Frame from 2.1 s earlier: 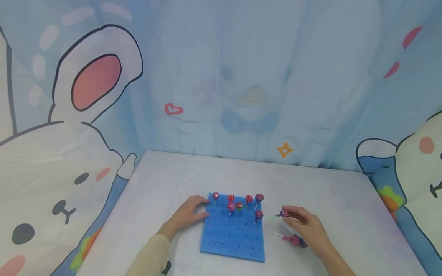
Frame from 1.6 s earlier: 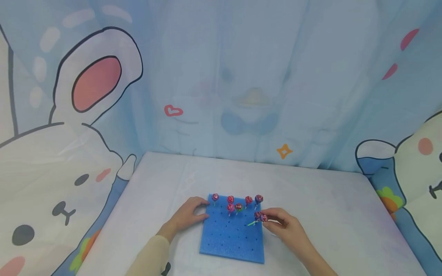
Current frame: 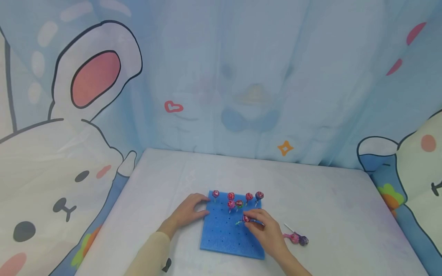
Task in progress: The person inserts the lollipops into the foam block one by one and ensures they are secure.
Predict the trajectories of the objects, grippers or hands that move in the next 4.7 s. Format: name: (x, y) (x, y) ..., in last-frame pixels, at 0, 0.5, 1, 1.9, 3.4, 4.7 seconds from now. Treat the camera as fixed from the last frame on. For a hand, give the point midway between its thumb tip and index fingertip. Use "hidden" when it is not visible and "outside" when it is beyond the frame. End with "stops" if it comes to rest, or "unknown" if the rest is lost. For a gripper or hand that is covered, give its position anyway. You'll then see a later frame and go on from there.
red and purple lollipop with green stick: (246, 219) (240, 219) (235, 220) (228, 216) stops
right hand: (256, 216) (251, 216) (245, 217) (238, 213) (239, 213) (248, 216)

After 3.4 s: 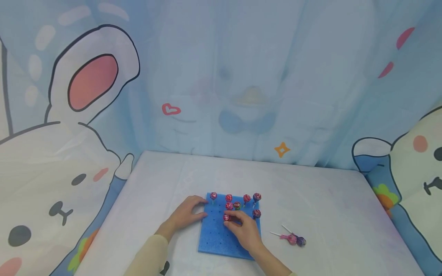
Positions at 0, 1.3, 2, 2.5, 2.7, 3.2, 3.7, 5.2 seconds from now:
right hand: (236, 214) (246, 217) (266, 219) (291, 216) (297, 217) (309, 220) (307, 225) (308, 234)

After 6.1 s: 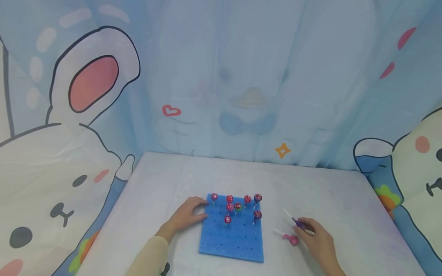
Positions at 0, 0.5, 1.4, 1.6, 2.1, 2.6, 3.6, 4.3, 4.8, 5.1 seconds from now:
purple lollipop with white stick: (301, 225) (294, 218) (282, 207) (281, 208) (277, 206) (271, 208) (254, 215) (250, 217) (245, 222) (245, 223)
right hand: (306, 220) (301, 213) (290, 203) (290, 203) (287, 203) (281, 205) (265, 211) (259, 214) (255, 218) (254, 220)

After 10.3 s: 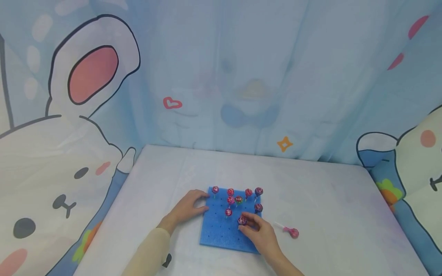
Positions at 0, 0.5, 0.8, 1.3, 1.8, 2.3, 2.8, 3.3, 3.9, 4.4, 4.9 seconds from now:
pink lollipop with white stick: (294, 233) (294, 233) (294, 233) (294, 233) (294, 233) (294, 233) (294, 233) (293, 232) (292, 232) (292, 231) (291, 222)
right hand: (251, 217) (252, 219) (254, 221) (267, 218) (289, 214) (304, 215) (307, 221) (305, 226) (302, 228) (302, 227) (300, 217)

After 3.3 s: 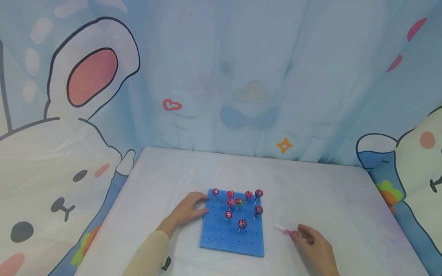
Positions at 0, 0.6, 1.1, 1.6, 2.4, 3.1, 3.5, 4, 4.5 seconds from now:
pink lollipop with white stick: (294, 234) (293, 234) (293, 233) (292, 224) (283, 219) (271, 223) (269, 223) (267, 226) (260, 228)
right hand: (306, 227) (302, 229) (303, 229) (301, 219) (293, 214) (281, 217) (279, 219) (277, 221) (270, 222)

